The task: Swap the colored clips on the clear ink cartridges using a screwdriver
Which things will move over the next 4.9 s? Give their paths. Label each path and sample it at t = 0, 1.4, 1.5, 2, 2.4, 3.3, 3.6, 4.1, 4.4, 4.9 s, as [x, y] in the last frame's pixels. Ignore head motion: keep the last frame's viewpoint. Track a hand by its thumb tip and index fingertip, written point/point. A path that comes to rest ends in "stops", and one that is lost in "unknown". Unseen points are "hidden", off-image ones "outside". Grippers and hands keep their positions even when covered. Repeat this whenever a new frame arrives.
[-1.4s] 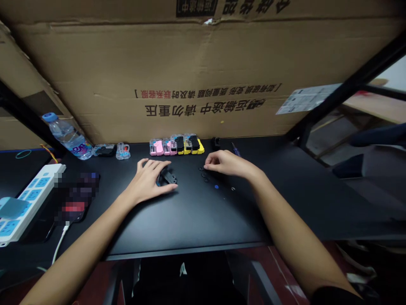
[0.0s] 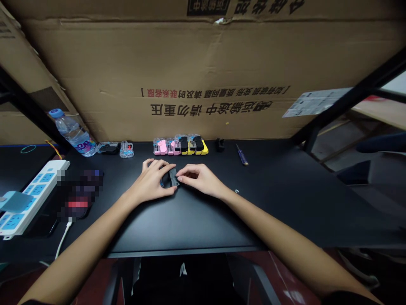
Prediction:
clear plastic cartridge with red and blue parts: [162, 182] [162, 182] [162, 182] [159, 180] [157, 178] [166, 160] [167, 156] [175, 163] [172, 160] [161, 149]
black plastic clip: [171, 177] [172, 176] [173, 177] [178, 180] [189, 160] [191, 161] [188, 169] [189, 168] [188, 165] [195, 160]
left hand: [175, 187]/[178, 167] [176, 186]/[175, 167] [177, 187]/[176, 167] [181, 191]/[183, 170] [164, 174]/[147, 178] [168, 164]/[165, 168] [171, 164]/[170, 165] [178, 172]/[175, 170] [175, 169]/[173, 165] [166, 158]/[162, 156]
right hand: [177, 179]/[176, 178] [192, 163]/[203, 181] [188, 161]/[198, 179] [179, 180]/[174, 166] [185, 163]/[186, 154] [185, 164]/[187, 155] [180, 175]/[180, 163] [180, 173]/[182, 161] [180, 171]/[182, 159] [186, 165]/[189, 155]

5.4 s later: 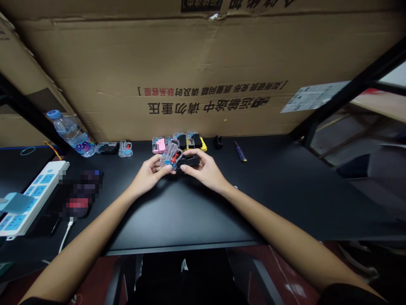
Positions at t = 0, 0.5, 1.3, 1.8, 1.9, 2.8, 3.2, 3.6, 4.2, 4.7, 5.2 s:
clear plastic cartridge with red and blue parts: [171, 157] [173, 161] [173, 161] [173, 162] [173, 161] [172, 154] [172, 155] [172, 153] [157, 145] [159, 143] [159, 141]
black plastic clip: [190, 162] [187, 165] [187, 166] [186, 167] [186, 167] [181, 157] [179, 158] [179, 156] [163, 148] [164, 144] [166, 143]
left hand: [174, 167]/[172, 159] [176, 171]/[175, 165] [176, 174]/[175, 167] [177, 173]/[176, 168] [177, 174]/[175, 168] [174, 168]/[172, 165] [176, 170]/[174, 177] [172, 167]/[169, 177] [160, 152]/[155, 166] [162, 146]/[158, 159] [164, 144]/[161, 159]
right hand: [180, 167]/[183, 155] [178, 170]/[180, 159] [178, 170]/[179, 159] [177, 170]/[178, 160] [177, 170]/[178, 160] [181, 163]/[179, 158] [178, 164]/[177, 166] [180, 162]/[184, 171] [178, 167]/[175, 168] [179, 168]/[175, 170] [179, 168]/[176, 172]

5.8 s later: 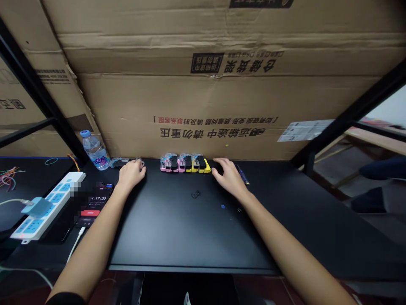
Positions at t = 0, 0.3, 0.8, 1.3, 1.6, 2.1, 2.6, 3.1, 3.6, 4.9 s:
clear plastic cartridge with red and blue parts: [141, 164] [146, 175] [150, 181] [161, 188] [161, 188] [161, 188] hidden hidden hidden hidden
black plastic clip: [222, 167] [222, 168] [222, 169] [222, 169] [223, 168] [223, 169] [202, 169] [184, 184] [183, 186] [178, 181]
left hand: [145, 168]/[141, 169] [147, 161]/[140, 148] [154, 176]/[151, 173] [155, 165]/[156, 161] [148, 171]/[145, 173] [149, 170]/[147, 171] [185, 188]/[185, 172] [188, 198]/[187, 173] [188, 196]/[188, 176] [180, 183]/[180, 176]
right hand: [213, 169]/[211, 160] [211, 173]/[210, 164] [217, 170]/[217, 167] [220, 172]/[219, 169] [218, 171]/[219, 167] [218, 171]/[220, 169] [202, 172]/[201, 164] [186, 187]/[186, 183] [186, 185]/[186, 185] [195, 192]/[195, 189]

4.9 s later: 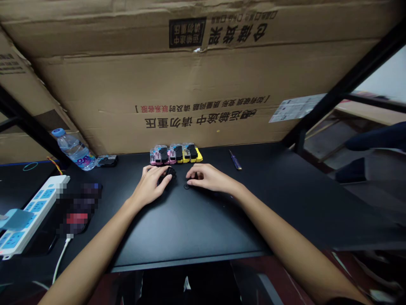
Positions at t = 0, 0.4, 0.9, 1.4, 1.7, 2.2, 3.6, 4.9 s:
small black ring cap: [189, 183] [185, 184] [177, 177] [176, 176] [177, 176] [177, 176] [176, 175] hidden
left hand: [170, 176]/[171, 168] [171, 177]/[172, 168] [173, 177]/[172, 177] [174, 176]/[172, 176] [175, 177]/[173, 178] [175, 178]/[173, 180] [173, 178]/[172, 182] [170, 178]/[171, 174]
right hand: [187, 183]/[187, 180] [184, 188]/[185, 185] [176, 180]/[177, 179] [175, 180]/[181, 174] [177, 181]/[182, 169] [177, 182]/[180, 173] [179, 178]/[177, 172] [190, 183]/[191, 177]

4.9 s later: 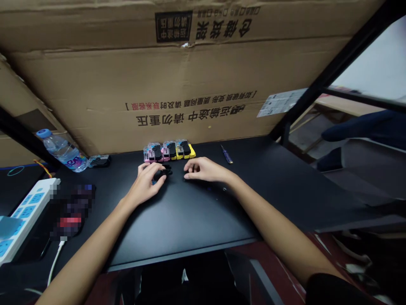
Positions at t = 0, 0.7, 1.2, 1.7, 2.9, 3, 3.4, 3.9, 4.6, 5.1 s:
clear plastic cartridge with red and blue parts: hidden [141, 175] [141, 175] [141, 175] [141, 175] [141, 175] [141, 175] [140, 182] [153, 177] [154, 175]
black plastic clip: [164, 172] [167, 173] [167, 173] [169, 176] [180, 173] [179, 177] [179, 178] [181, 174] [177, 176] [175, 176]
small black ring cap: [185, 178] [173, 169] [172, 170] [171, 173] hidden hidden hidden hidden hidden hidden
left hand: [164, 175]/[165, 171] [166, 178]/[170, 170] [164, 177]/[168, 170] [168, 180]/[170, 172] [144, 161]/[145, 160] [142, 164]/[143, 164] [141, 165]/[145, 166] [155, 191]/[149, 172] [165, 182]/[159, 160] [165, 179]/[162, 163]
right hand: [184, 178]/[185, 173] [175, 170]/[172, 169] [176, 170]/[170, 170] [174, 174]/[171, 173] [180, 165]/[175, 168] [179, 168]/[176, 171] [179, 170]/[176, 173] [175, 178]/[175, 171] [173, 183]/[167, 172] [171, 179]/[169, 174]

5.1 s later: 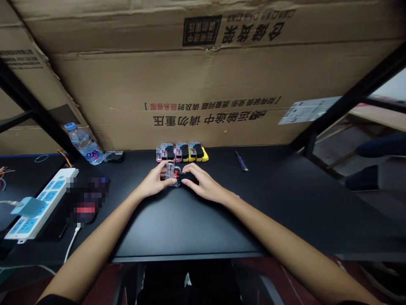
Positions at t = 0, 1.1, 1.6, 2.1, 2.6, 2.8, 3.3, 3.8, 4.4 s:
clear plastic cartridge with red and blue parts: [173, 175] [171, 173] [170, 174] [171, 174] [173, 166] [177, 162] [180, 164] [177, 156] [176, 159]
black plastic clip: [188, 178] [187, 178] [187, 178] [188, 176] [191, 167] [185, 164] [187, 166] [187, 159] [192, 156]
left hand: [177, 180]/[175, 163] [179, 182]/[175, 173] [180, 183]/[175, 174] [180, 182]/[175, 170] [166, 160]/[172, 161] [177, 172]/[174, 175] [179, 171]/[172, 180] [177, 168]/[173, 176] [172, 164]/[169, 174]
right hand: [183, 180]/[181, 176] [182, 180]/[181, 178] [182, 180]/[183, 177] [182, 181]/[182, 166] [187, 171]/[186, 165] [189, 166]/[187, 166] [184, 169]/[191, 176] [189, 164]/[188, 170] [194, 158]/[192, 170]

